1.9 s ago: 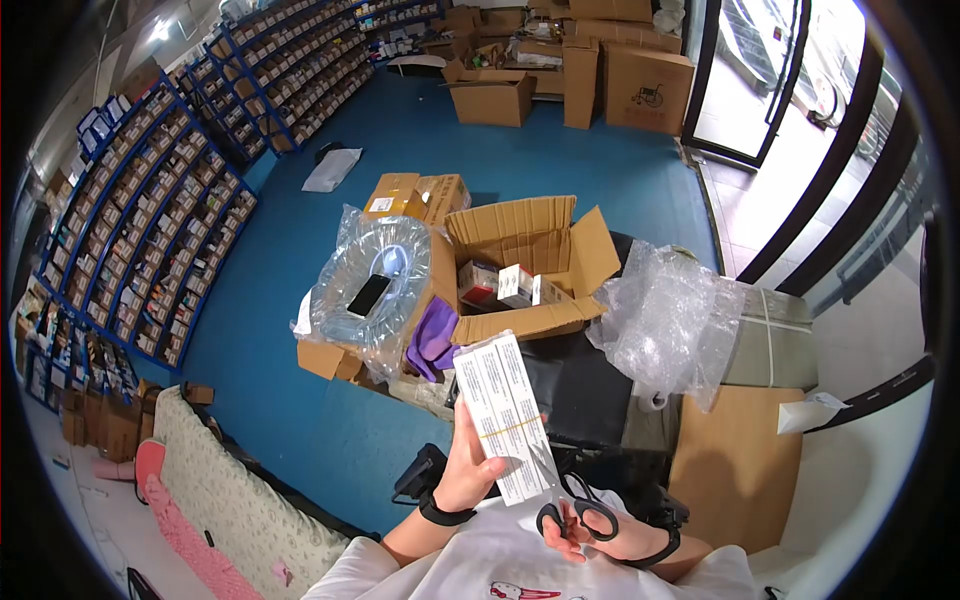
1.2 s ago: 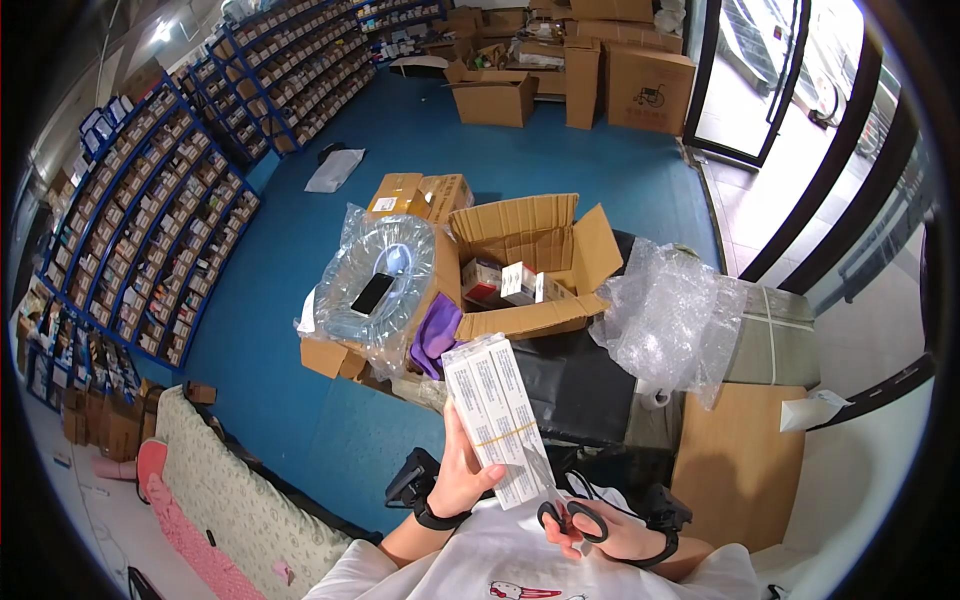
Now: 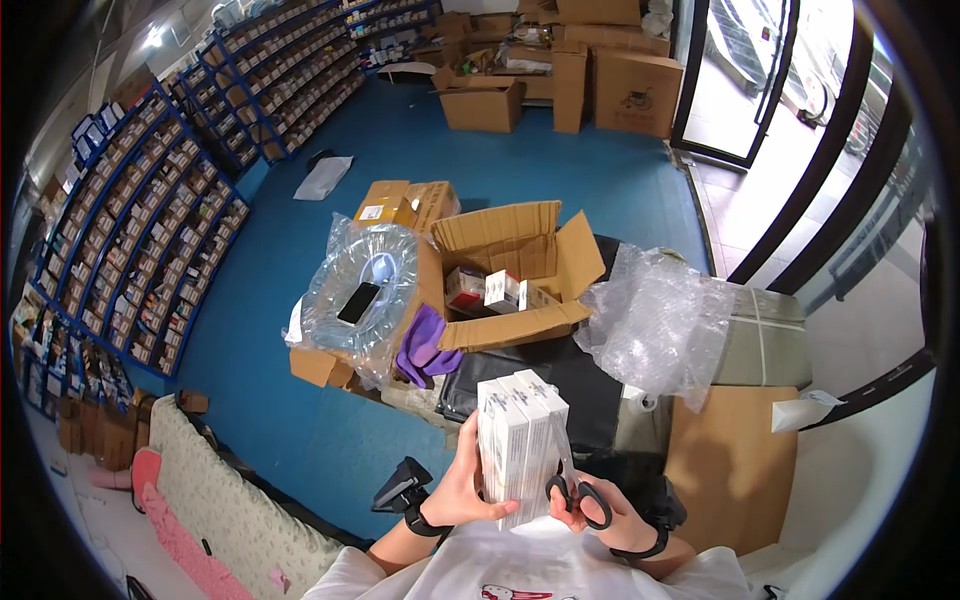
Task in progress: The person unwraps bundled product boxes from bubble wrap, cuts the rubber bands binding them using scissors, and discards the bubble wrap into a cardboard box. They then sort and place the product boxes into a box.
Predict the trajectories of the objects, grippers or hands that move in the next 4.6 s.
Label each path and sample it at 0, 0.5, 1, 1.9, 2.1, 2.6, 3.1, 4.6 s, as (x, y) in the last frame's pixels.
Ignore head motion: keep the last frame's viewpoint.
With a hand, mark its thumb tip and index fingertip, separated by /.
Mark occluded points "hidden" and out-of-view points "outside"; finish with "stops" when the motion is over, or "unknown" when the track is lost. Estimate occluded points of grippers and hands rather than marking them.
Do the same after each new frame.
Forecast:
black-handled scissors: (571, 487) (579, 463) (591, 406) (594, 392) stops
bundle of white and red medicine boxes: (522, 444) (521, 436) (482, 417) (497, 426) (497, 427) (509, 441) (504, 476) (492, 427)
left hand: (518, 504)/(483, 403) (521, 489)/(483, 397) (480, 444)/(462, 391) (509, 476)/(463, 392) (508, 477)/(462, 392) (502, 481)/(482, 397) (480, 438)/(522, 453) (481, 439)/(487, 399)
right hand: (580, 501)/(555, 508) (578, 473)/(568, 481) (587, 422)/(594, 419) (527, 445)/(527, 397) (524, 446)/(528, 402) (522, 450)/(534, 381) (538, 472)/(529, 452) (538, 424)/(545, 433)

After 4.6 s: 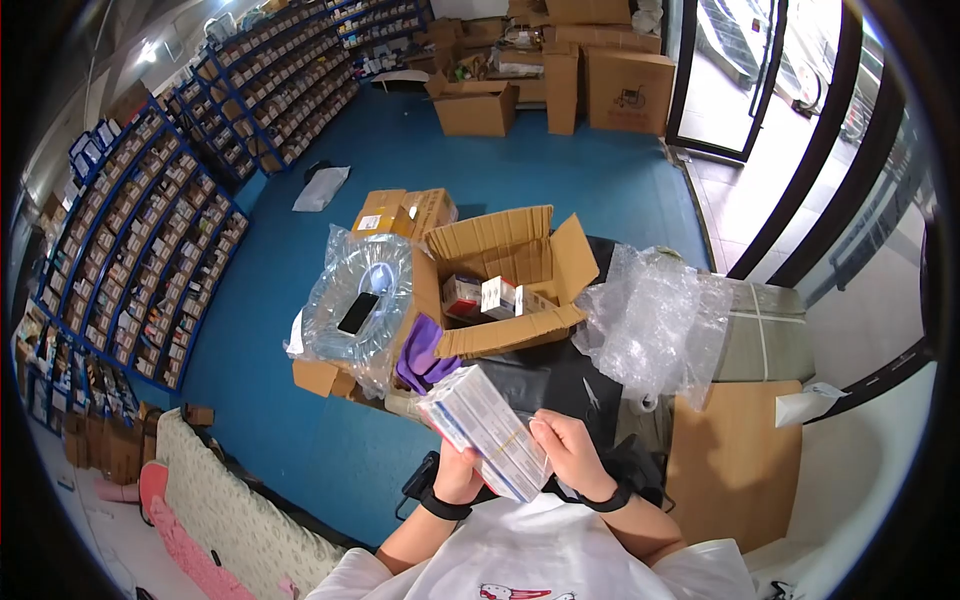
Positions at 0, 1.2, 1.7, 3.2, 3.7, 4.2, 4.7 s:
bundle of white and red medicine boxes: (486, 432) (473, 406) (460, 408) (486, 414) (493, 417) (518, 448) (529, 450)
clear plastic wrapper with label: hidden (556, 434) (531, 423) (539, 432) (550, 440) (566, 432) (570, 418)
left hand: (475, 445)/(482, 405) (461, 418)/(462, 390) (444, 421)/(451, 393) (470, 411)/(492, 397) (472, 417)/(495, 402) (501, 452)/(525, 422) (522, 463)/(534, 429)
right hand: (532, 428)/(539, 437) (639, 391)/(623, 418) (521, 446)/(542, 419) (536, 442)/(559, 436) (567, 431)/(572, 438) (588, 380)/(590, 402) (596, 369)/(600, 389)

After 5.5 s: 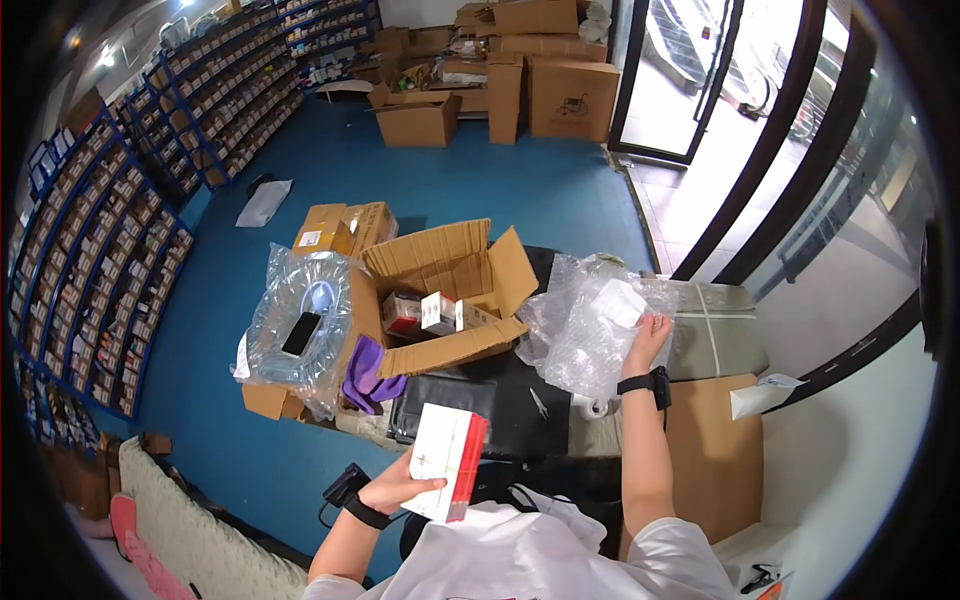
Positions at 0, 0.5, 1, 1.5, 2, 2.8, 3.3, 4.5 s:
black-handled scissors: (538, 403) (538, 403) (538, 403) hidden hidden (542, 409) (507, 433) (319, 482)
bundle of white and red medicine boxes: (446, 462) (446, 430) (446, 411) stops
bundle of white and red medicine boxes: (438, 313) (438, 313) (438, 313) (438, 313) (427, 292) (379, 406) (359, 419) (297, 412)
clear plastic wrapper with label: (619, 304) (640, 328) (606, 327) stops
left hand: (445, 484)/(448, 449) (454, 447)/(436, 406) (456, 421)/(431, 395) (409, 425)/(411, 418) (350, 418)/(357, 415) (344, 401)/(392, 391) (321, 420)/(368, 403) (304, 439)/(268, 381)
right hand: (649, 313)/(649, 318) (645, 352)/(652, 342) (628, 353)/(643, 333) (478, 318)/(476, 302) (436, 313)/(433, 277) (546, 428)/(553, 419) (500, 455)/(492, 460) (327, 502)/(330, 516)

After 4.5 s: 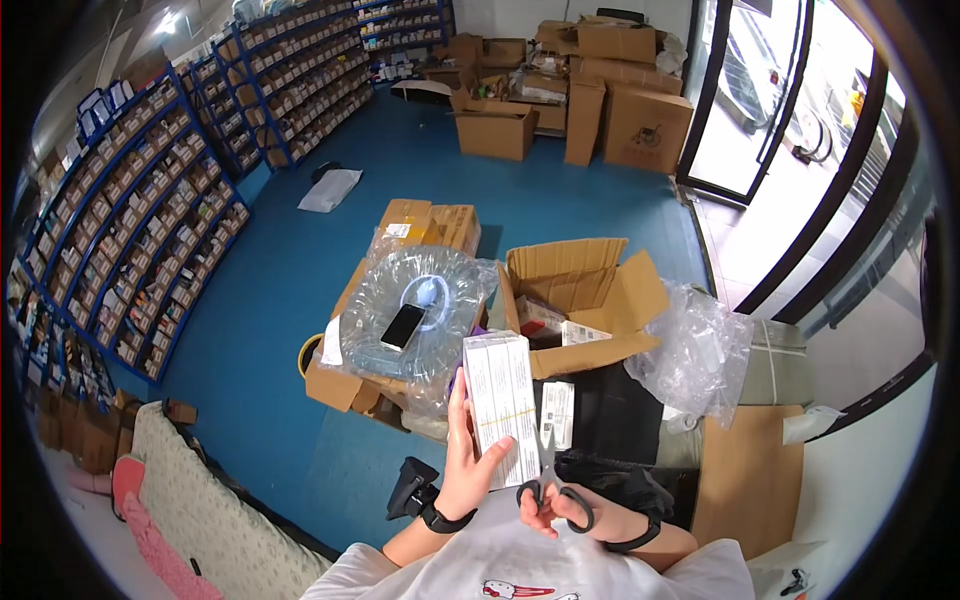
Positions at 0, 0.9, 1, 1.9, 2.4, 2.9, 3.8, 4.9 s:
black-handled scissors: (549, 480) (531, 501) (532, 502) (574, 477) (554, 502) (556, 499) (646, 446) (627, 426)
bundle of white and red medicine boxes: (501, 408) (488, 410) (486, 411) (503, 424) (508, 418) (518, 424) (527, 437) (536, 425)
right hand: (561, 500)/(530, 518) (528, 511)/(520, 528) (525, 509)/(520, 527) (558, 501)/(551, 502) (549, 517)/(543, 530) (547, 512)/(543, 518) (627, 464)/(611, 469) (551, 430)/(567, 421)

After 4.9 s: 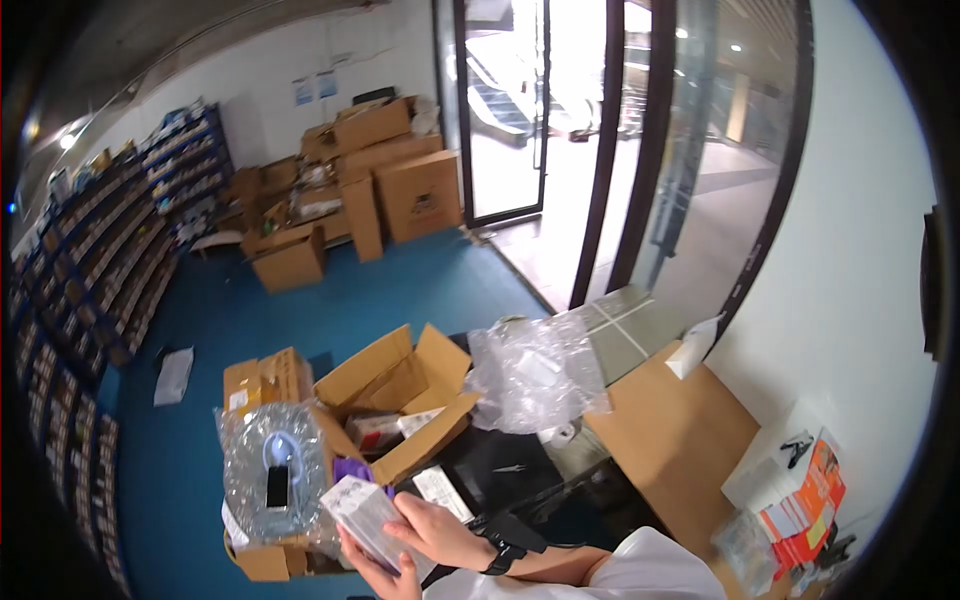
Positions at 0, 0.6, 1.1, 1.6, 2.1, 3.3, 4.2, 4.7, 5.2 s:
bundle of white and red medicine boxes: (377, 526) (376, 523) (362, 532) (362, 531) (354, 514) (365, 524) (371, 530) (374, 546) (374, 535)
clear plastic wrapper with label: hidden hidden hidden hidden hidden hidden (414, 531) (412, 532) (417, 559)
left hand: (406, 551)/(342, 526) (391, 553)/(341, 515) (360, 536)/(308, 496) (371, 539)/(316, 500) (392, 525)/(319, 501) (390, 532)/(332, 493) (400, 549)/(335, 501) (396, 555)/(349, 507) (400, 548)/(345, 505)
right hand: (388, 525)/(401, 512) (397, 531)/(385, 482) (404, 571)/(377, 503) (406, 575)/(379, 511) (395, 539)/(391, 508) (398, 518)/(401, 517) (396, 516)/(410, 517) (402, 514)/(410, 517) (382, 538)/(397, 539)

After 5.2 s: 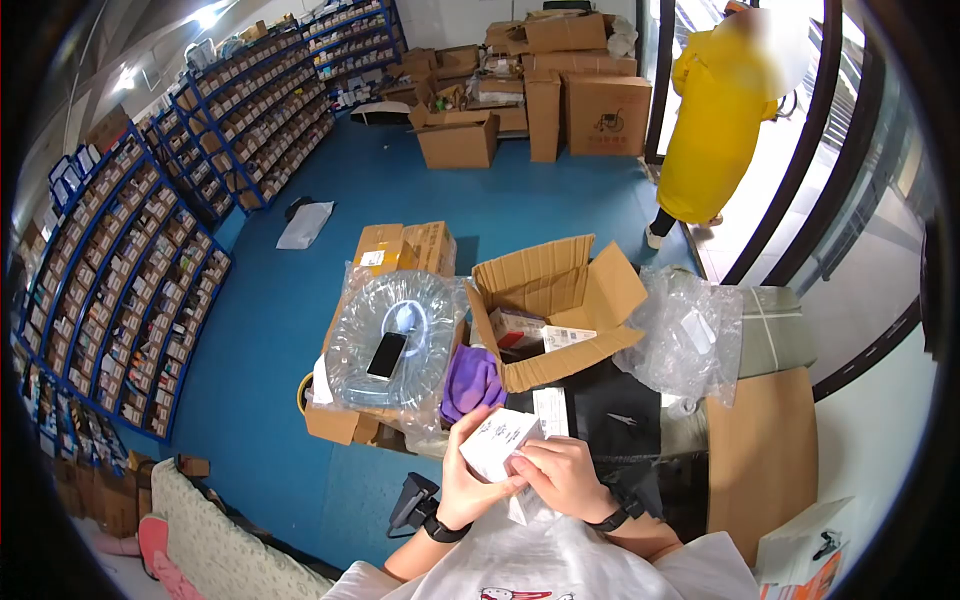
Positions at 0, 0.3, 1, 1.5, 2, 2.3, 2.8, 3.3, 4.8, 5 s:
bundle of white and red medicine boxes: (504, 454) (490, 466) (426, 421) (457, 439) (479, 439) (502, 446) (494, 467) (530, 423) stops
bundle of white and red medicine boxes: (518, 328) (518, 328) (518, 328) (518, 328) (518, 328) (518, 328) (518, 328) (518, 328) (523, 326) (534, 309)
clear plastic wrapper with label: (526, 490) (523, 491) (537, 455) (541, 449) (509, 447) (521, 432) (671, 359) (695, 319) stops
left hand: (527, 478)/(483, 410) (506, 489)/(470, 433) (363, 417)/(381, 387) (402, 416)/(438, 381) (445, 433)/(496, 425) (479, 445)/(519, 445) (479, 478)/(502, 449) (526, 426)/(515, 412) (516, 324)/(514, 313) (520, 319)/(521, 294)
right hand: (515, 461)/(526, 465) (538, 471)/(542, 487) (643, 466)/(617, 491) (530, 480)/(551, 441) (528, 479)/(544, 479) (551, 464)/(561, 472) (705, 360)/(714, 354) (764, 369)/(768, 367) (648, 423)/(648, 418) (645, 429)/(649, 423)

